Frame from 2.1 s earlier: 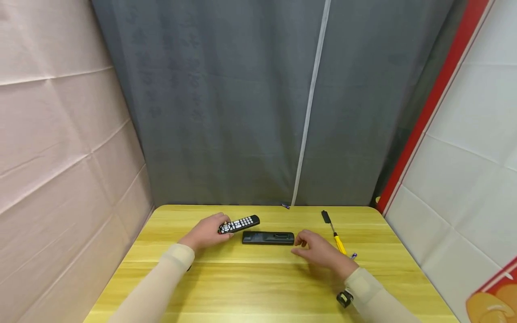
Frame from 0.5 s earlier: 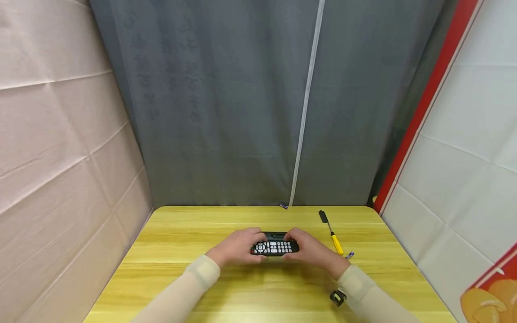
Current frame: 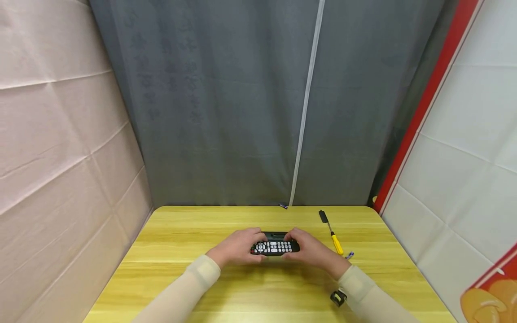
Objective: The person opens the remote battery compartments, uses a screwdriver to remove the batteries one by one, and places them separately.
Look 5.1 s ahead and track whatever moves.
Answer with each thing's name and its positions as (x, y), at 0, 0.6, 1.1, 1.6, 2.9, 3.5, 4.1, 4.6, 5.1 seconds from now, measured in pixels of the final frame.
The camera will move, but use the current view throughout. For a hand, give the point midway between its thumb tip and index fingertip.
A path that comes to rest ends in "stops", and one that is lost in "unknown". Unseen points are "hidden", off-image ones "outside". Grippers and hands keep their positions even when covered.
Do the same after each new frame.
left hand: (266, 253) (266, 253) (261, 254) (258, 255) (257, 258) (259, 256) (263, 253) (266, 251) unknown

